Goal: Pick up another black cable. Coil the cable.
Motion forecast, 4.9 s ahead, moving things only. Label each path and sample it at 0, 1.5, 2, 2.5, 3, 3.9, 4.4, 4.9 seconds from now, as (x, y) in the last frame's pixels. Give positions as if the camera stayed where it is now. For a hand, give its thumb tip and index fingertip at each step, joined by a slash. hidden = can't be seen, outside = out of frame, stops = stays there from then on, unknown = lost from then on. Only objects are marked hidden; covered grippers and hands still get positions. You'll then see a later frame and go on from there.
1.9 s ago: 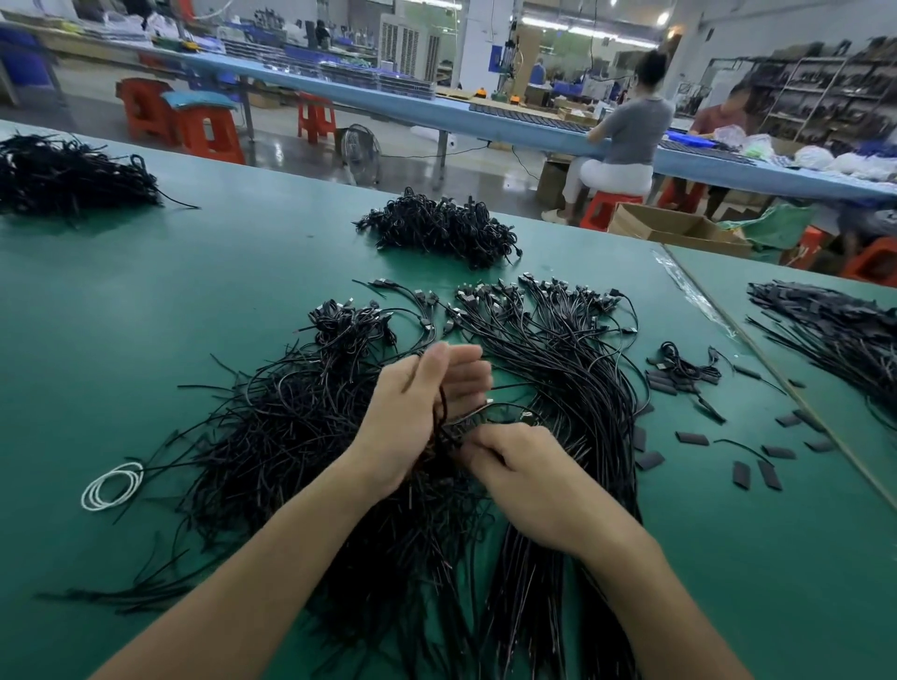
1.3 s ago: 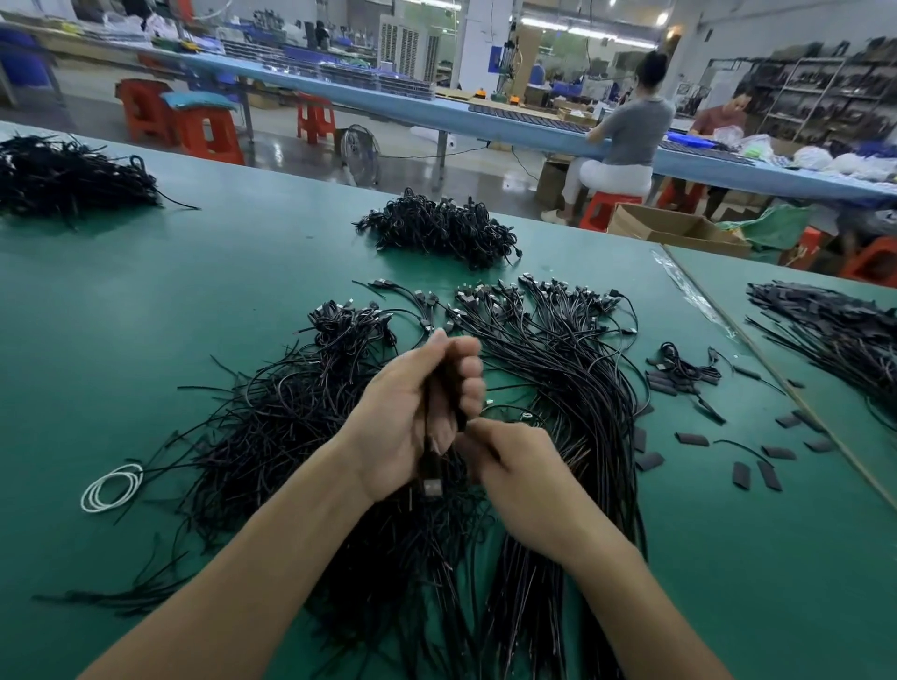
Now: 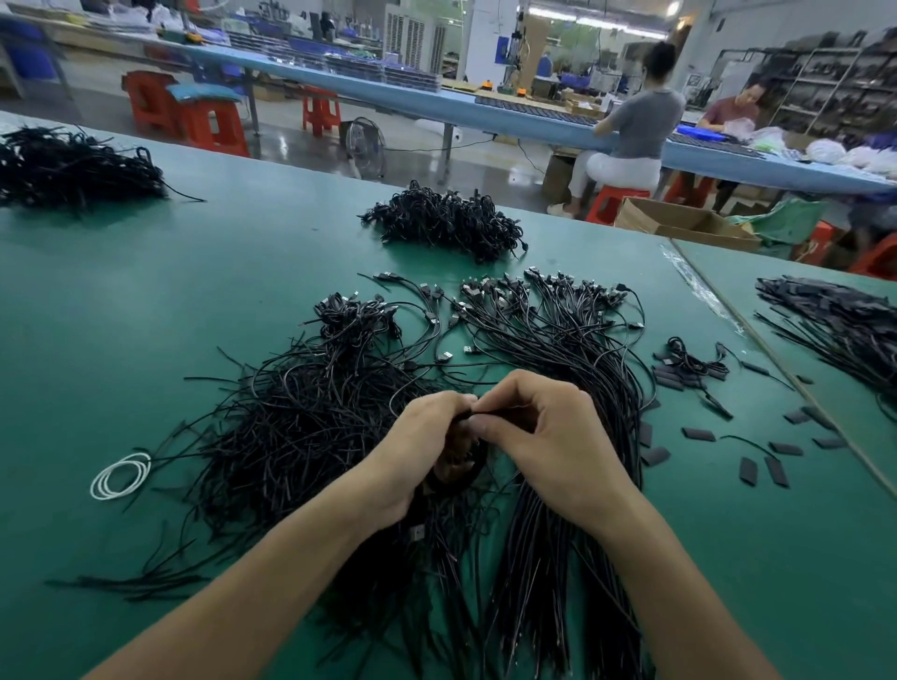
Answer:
black USB cable: (457, 451) (462, 420) (461, 443) (460, 467) (463, 482) (472, 452) (477, 436) (487, 394)
left hand: (470, 397)/(490, 435) (461, 385)/(485, 395) (464, 376)/(467, 438) (499, 528)/(484, 498) (477, 533)/(488, 503) (480, 511)/(494, 493) (502, 431)/(511, 412) (492, 409)/(494, 396)
right hand: (467, 422)/(472, 416) (475, 411)/(469, 415) (472, 451)/(459, 446) (457, 446)/(458, 451) (455, 468)/(453, 452) (474, 476)/(456, 454) (495, 399)/(492, 405) (501, 390)/(497, 396)

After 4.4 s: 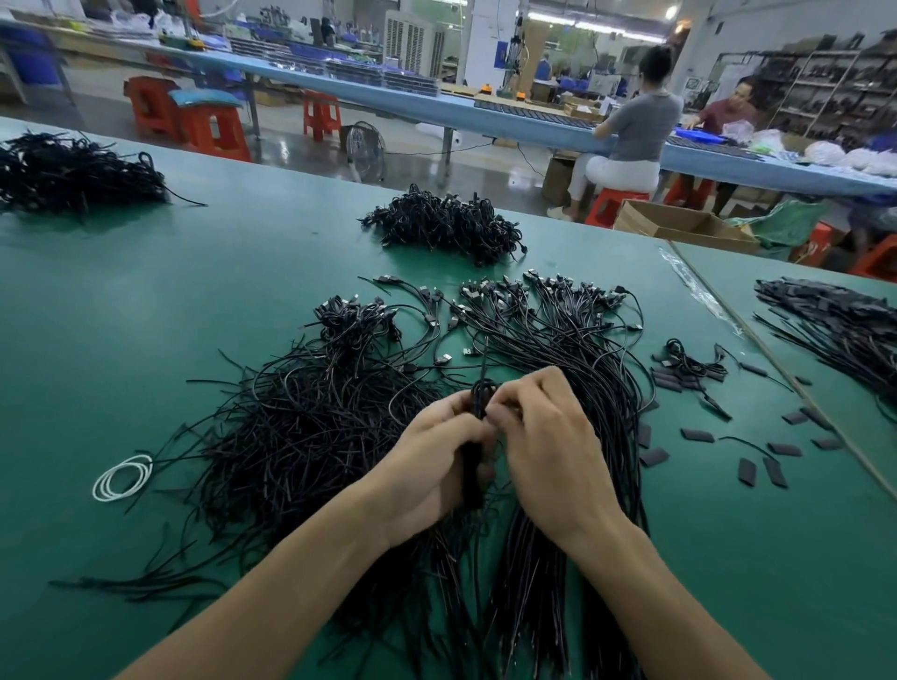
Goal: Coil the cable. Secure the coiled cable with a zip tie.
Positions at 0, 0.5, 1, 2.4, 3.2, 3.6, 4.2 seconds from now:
black USB cable: (475, 437) (485, 395) (479, 445) (477, 428) (387, 326) hidden hidden
left hand: (500, 433)/(509, 414) (491, 411)/(492, 398) (499, 403)/(483, 390) (501, 445)/(469, 423) (402, 329)/(405, 315) (373, 328)/(381, 302) (459, 364)/(442, 392)
right hand: (493, 401)/(490, 406) (499, 392)/(494, 398) (483, 406)/(481, 417) (487, 407)/(483, 414) (496, 453)/(493, 451) (509, 444)/(497, 410) (549, 371)/(540, 376)

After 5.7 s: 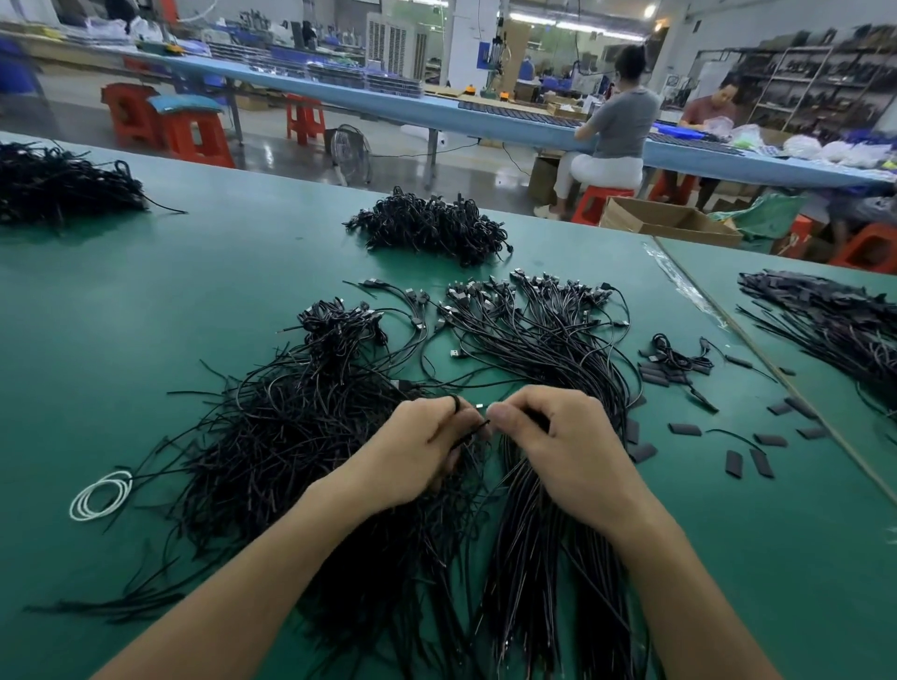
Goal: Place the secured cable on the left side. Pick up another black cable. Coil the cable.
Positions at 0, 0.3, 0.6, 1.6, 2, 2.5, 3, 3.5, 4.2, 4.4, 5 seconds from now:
black USB cable: (471, 428) (467, 401) (440, 396) (442, 398) (461, 460) (452, 464) (439, 461) (401, 443) (412, 407) (448, 421) (438, 407)
left hand: (475, 407)/(482, 441) (478, 365)/(469, 433) (421, 318)/(465, 313) (461, 367)/(486, 368) (484, 403)/(468, 464) (477, 395)/(445, 457) (464, 387)/(485, 471) (393, 355)/(400, 413) (399, 361)/(426, 428) (449, 387)/(477, 415) (417, 353)/(476, 364)
right hand: (491, 404)/(490, 428) (509, 369)/(505, 406) (465, 428)/(453, 444) (448, 448)/(442, 473) (470, 432)/(473, 440) (466, 427)/(479, 430) (454, 404)/(467, 411) (421, 512)/(436, 497) (513, 431)/(496, 422) (499, 394)/(479, 386) (455, 412)/(446, 409)

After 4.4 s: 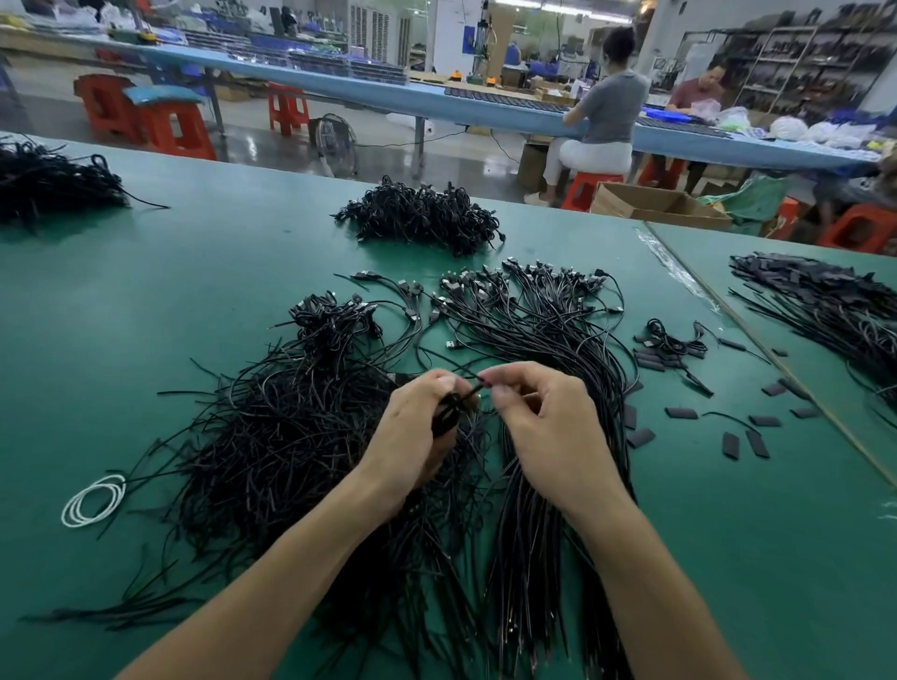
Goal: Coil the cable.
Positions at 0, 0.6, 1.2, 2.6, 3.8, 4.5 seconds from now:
black USB cable: (447, 414) (437, 399) (440, 410) (461, 482) (468, 439) (488, 419)
black zip tie: hidden (454, 406) (441, 409) hidden hidden (506, 436)
left hand: (447, 379)/(476, 406) (414, 345)/(474, 355) (422, 349)/(478, 402) (487, 530)/(486, 506) (479, 439)/(501, 414) (469, 400)/(501, 399)
right hand: (497, 385)/(477, 377) (454, 404)/(444, 401) (465, 454)/(446, 440) (452, 473)/(465, 460) (484, 419)/(486, 429) (493, 411)/(476, 420)

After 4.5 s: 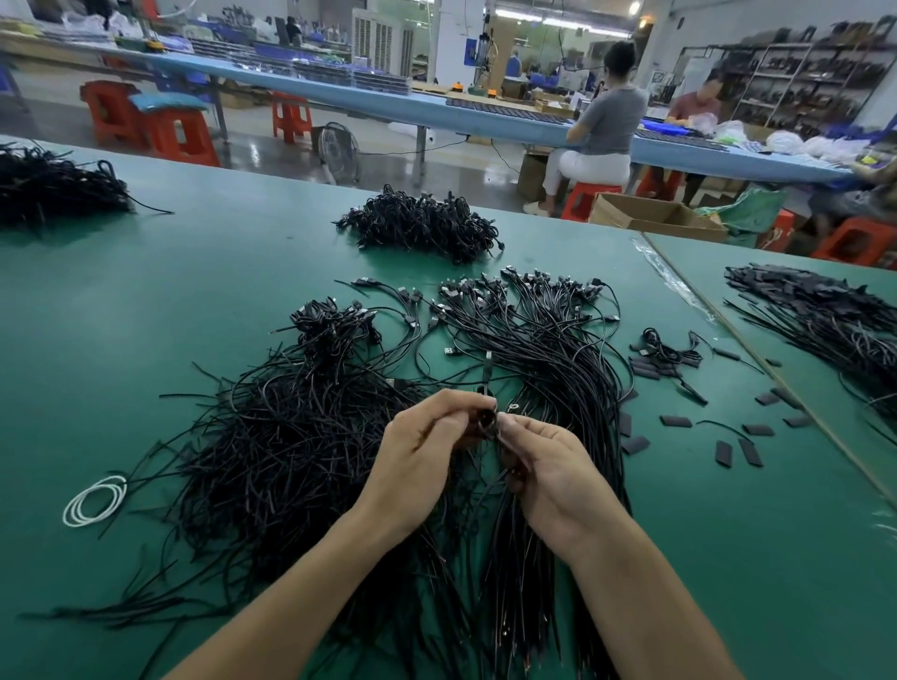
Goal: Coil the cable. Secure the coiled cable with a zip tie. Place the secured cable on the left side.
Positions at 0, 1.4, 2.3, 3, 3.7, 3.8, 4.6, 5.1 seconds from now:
black USB cable: (485, 423) (458, 437) (471, 419) (343, 304) hidden hidden hidden hidden
black USB cable: hidden hidden hidden hidden hidden hidden (499, 388) (511, 360)
black zip tie: (502, 440) (472, 442) hidden hidden hidden hidden hidden hidden
left hand: (466, 405)/(497, 404) (440, 378)/(474, 411) (484, 418)/(484, 386) (364, 323)/(347, 301) (478, 411)/(492, 412) (484, 424)/(500, 423) (467, 360)/(439, 376) (443, 324)/(435, 375)
right hand: (490, 416)/(473, 425) (468, 440)/(469, 460) (464, 441)/(453, 451) (494, 462)/(515, 452) (514, 463)/(535, 460) (518, 465)/(536, 464) (545, 386)/(537, 406) (615, 379)/(603, 388)

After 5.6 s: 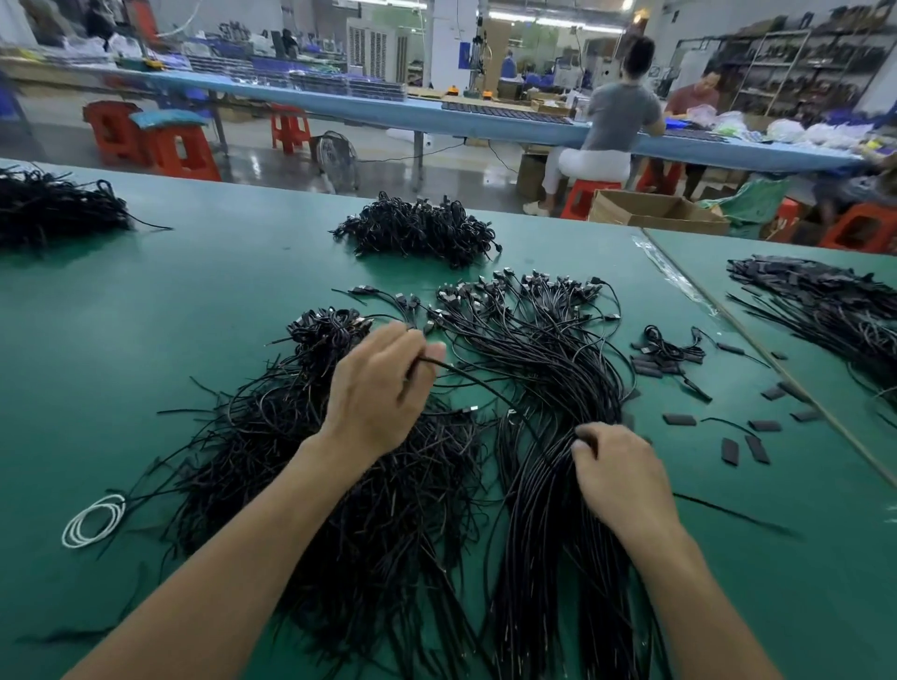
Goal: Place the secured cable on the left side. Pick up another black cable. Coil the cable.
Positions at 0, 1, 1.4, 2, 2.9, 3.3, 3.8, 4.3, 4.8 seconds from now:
black USB cable: (498, 394) (525, 380) (460, 425) (477, 440) (468, 453) (441, 415) (467, 468) (444, 481) (456, 475)
left hand: (436, 340)/(422, 369) (489, 410)/(440, 445) (461, 320)/(480, 364) (501, 395)/(486, 466) (487, 398)/(501, 470) (449, 339)/(483, 360) (493, 414)/(500, 478) (492, 414)/(446, 466) (480, 419)/(522, 461)
right hand: (583, 431)/(576, 429) (611, 371)/(593, 379) (482, 455)/(481, 477) (500, 393)/(502, 417) (485, 404)/(501, 418) (467, 427)/(453, 450) (474, 448)/(484, 463) (469, 449)/(493, 449) (463, 435)/(482, 439)

